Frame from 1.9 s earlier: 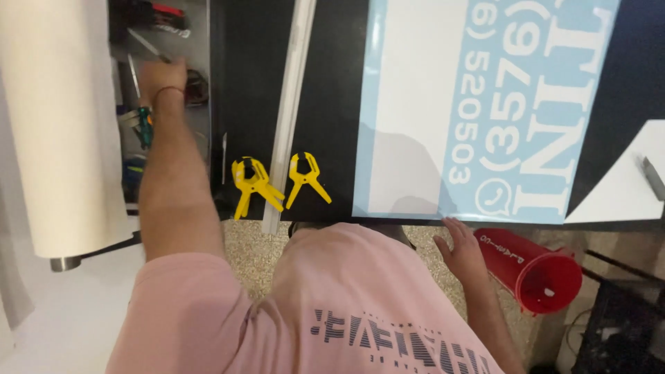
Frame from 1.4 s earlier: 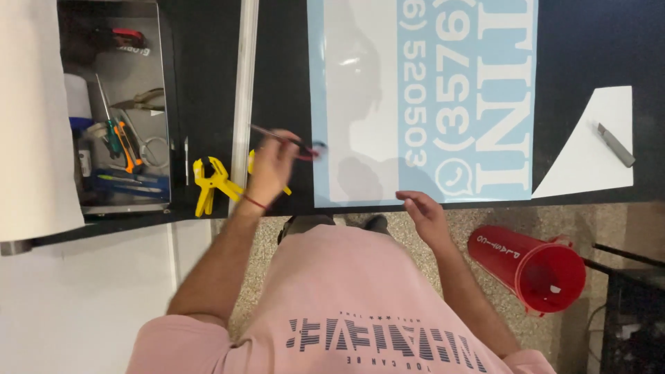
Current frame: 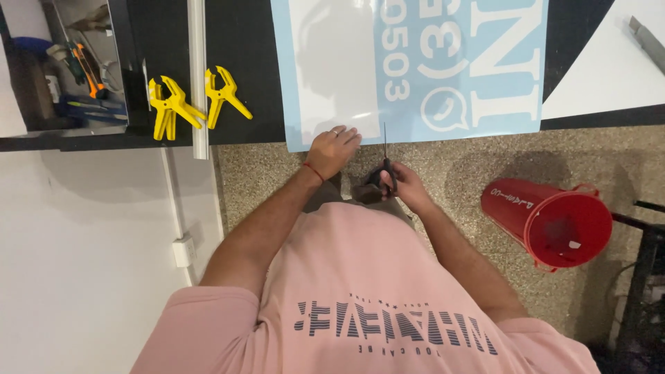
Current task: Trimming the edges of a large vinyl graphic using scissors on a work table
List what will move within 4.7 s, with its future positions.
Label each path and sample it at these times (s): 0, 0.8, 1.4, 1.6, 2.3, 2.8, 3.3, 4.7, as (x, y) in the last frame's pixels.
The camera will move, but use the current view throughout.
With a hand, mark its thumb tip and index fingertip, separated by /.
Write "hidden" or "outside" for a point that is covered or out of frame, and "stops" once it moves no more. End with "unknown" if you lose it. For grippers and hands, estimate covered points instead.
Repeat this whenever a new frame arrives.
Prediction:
black and red scissors: (387, 164) (381, 163) (381, 148) (381, 141) (379, 113) (379, 97) (380, 78) (375, 17)
blue vinyl sheet with white lettering: (462, 62) (481, 57) stops
left hand: (359, 143)/(361, 137) (352, 129)/(325, 90) (353, 132)/(326, 92) (353, 132)/(326, 91) (352, 132)/(328, 93) (352, 133)/(328, 93) (352, 133)/(328, 92) (326, 35)/outside
right hand: (379, 170)/(378, 168) (373, 170)/(381, 166) (372, 154)/(380, 154) (372, 147)/(380, 147) (370, 119)/(379, 122) (368, 103)/(378, 107) (370, 83)/(380, 86) (368, 29)/(377, 31)

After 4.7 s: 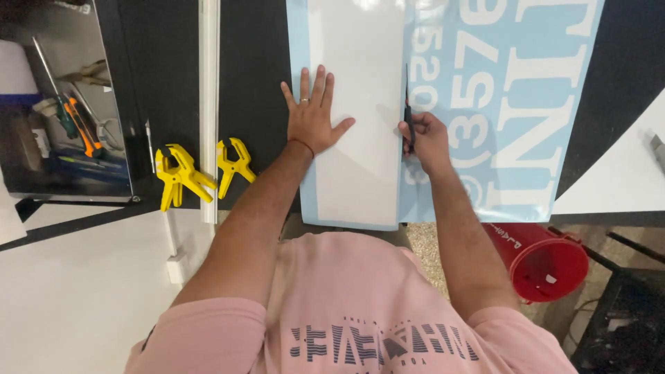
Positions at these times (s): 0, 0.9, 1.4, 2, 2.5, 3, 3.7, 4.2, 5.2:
black and red scissors: (408, 111) (409, 67) (411, 40) outside outside outside outside (462, 122) (434, 182)
blue vinyl sheet with white lettering: (494, 109) (494, 109) (494, 109) (494, 109) (494, 109) (494, 109) (494, 109) (494, 109) (475, 91)
white vinyl piece with blue border: (351, 112) (351, 112) (351, 112) (351, 112) (351, 112) (351, 112) (351, 112) (351, 112) (333, 99)
left hand: (354, 118)/(331, 74) (356, 121)/(334, 78) (356, 121)/(334, 79) (356, 122)/(333, 77) (357, 122)/(335, 78) (358, 122)/(335, 77) (358, 121)/(336, 77) (355, 122)/(335, 78) (350, 243)/(329, 222)
right hand: (400, 122)/(408, 124) (399, 75)/(404, 77) (400, 47)/(407, 51) outside/(412, 8) outside outside outside (450, 142)/(480, 119) (426, 200)/(447, 178)

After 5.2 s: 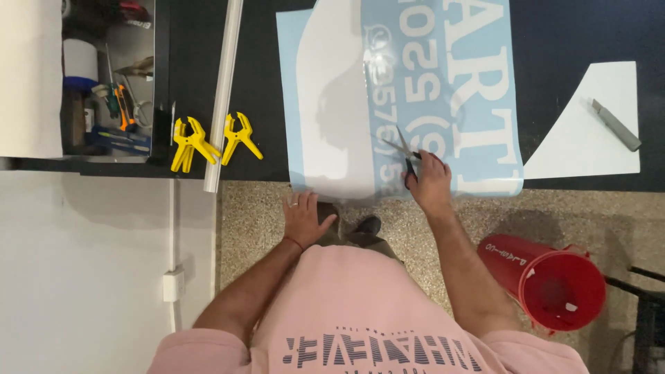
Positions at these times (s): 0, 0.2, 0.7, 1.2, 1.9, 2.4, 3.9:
black and red scissors: (410, 155) (407, 174) (376, 142) (367, 114) (365, 113) (365, 101) (362, 60)
left hand: (336, 217)/(317, 195) (355, 198)/(335, 159) (337, 188)/(341, 149) (337, 191)/(343, 145) (330, 124)/(321, 90) stops
right hand: (405, 174)/(421, 149) (407, 193)/(418, 168) (373, 143)/(375, 157) (361, 117)/(364, 128) (358, 117)/(363, 123) (357, 105)/(365, 111) (350, 61)/(358, 73)

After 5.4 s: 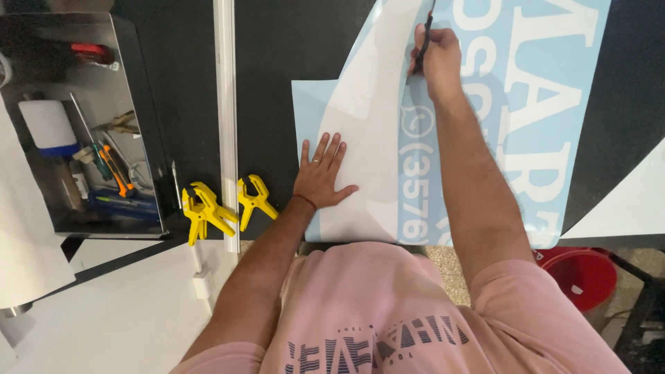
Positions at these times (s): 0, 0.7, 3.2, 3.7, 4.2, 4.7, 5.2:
black and red scissors: (428, 25) (437, 8) hidden (478, 173) (543, 53) (492, 150) (485, 154)
blue vinyl sheet with white lettering: (504, 123) (504, 123) (504, 123) (499, 104) (531, 103) (538, 100) (565, 115)
left hand: (357, 186)/(344, 143) (357, 186)/(345, 143) (361, 182)/(349, 141) (360, 175)/(347, 135) (369, 178)/(350, 144) (378, 236)/(354, 196) (354, 216)/(306, 184)
right hand: (422, 23)/(423, 37) (439, 13)/(435, 3) unknown

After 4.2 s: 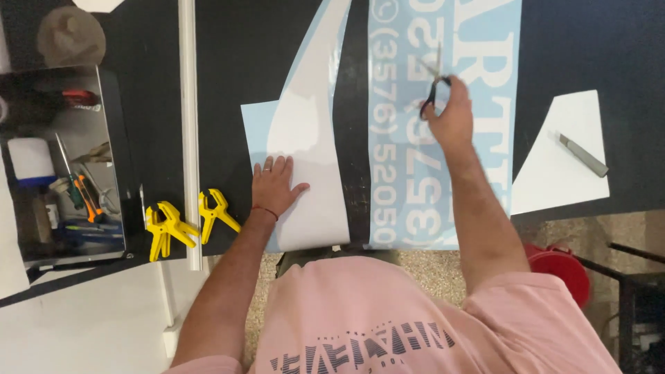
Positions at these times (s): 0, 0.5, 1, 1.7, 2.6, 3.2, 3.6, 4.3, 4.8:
black and red scissors: (437, 80) (423, 163) (412, 164) (372, 224) (480, 260) (488, 172) (492, 165) stops
blue vinyl sheet with white lettering: (442, 119) (450, 119) (464, 126) (477, 138) stops
white vinyl piece with blue border: (301, 151) (301, 151) (297, 158) (312, 165) (267, 186) (266, 153) (327, 214) (303, 140) (329, 105)
left hand: (309, 185)/(292, 159) (322, 237)/(299, 203) (301, 223)/(256, 197) (293, 215)/(284, 195) (127, 198)/(51, 174) (203, 179)/(158, 170) (327, 290)/(245, 271) (203, 62)/(129, 12) unknown
right hand: (427, 111)/(451, 83) (418, 185)/(439, 160) (403, 188)/(420, 161) (353, 246)/(367, 220) (432, 284)/(455, 269) (495, 196)/(511, 176) (459, 204)/(479, 170) (362, 244)/(356, 221) (378, 206)/(380, 205)

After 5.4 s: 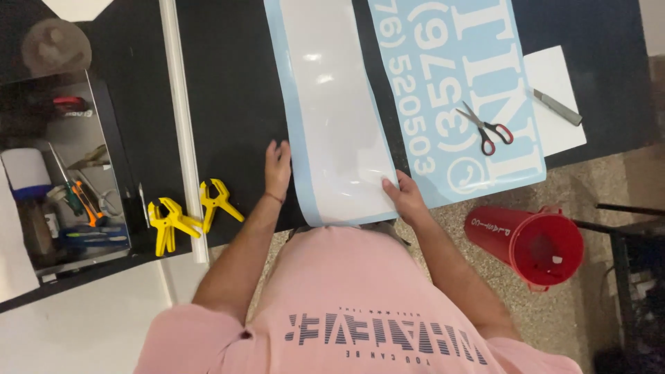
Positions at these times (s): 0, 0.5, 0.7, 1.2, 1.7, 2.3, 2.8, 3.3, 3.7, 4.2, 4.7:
black and red scissors: (481, 126) (481, 126) (473, 124) (480, 130) (427, 209) (420, 208) (426, 217) (426, 217) (428, 219) (434, 226) (435, 225)
white vinyl piece with blue border: (332, 112) (354, 133) (360, 144) (363, 163) (342, 165) (327, 184) (328, 191) (333, 201) (338, 212) (339, 199) (344, 210)
left hand: (286, 141)/(275, 140) (378, 185)/(360, 172) (381, 189)/(364, 168) (390, 183)/(373, 153) (390, 187)/(389, 151) (377, 206)/(386, 172) (379, 214)/(388, 180) (383, 223)/(399, 194) (387, 231)/(410, 215) (391, 227)/(394, 188) (398, 238)/(410, 223)
right hand: (383, 179)/(383, 173) (420, 151)/(411, 144) (474, 142)/(485, 129) (486, 150)/(492, 131) (436, 254)/(423, 216) (423, 255)/(417, 225) (428, 264)/(422, 232) (428, 265)/(423, 232) (428, 270)/(426, 238) (438, 280)/(430, 244) (433, 278)/(431, 243)

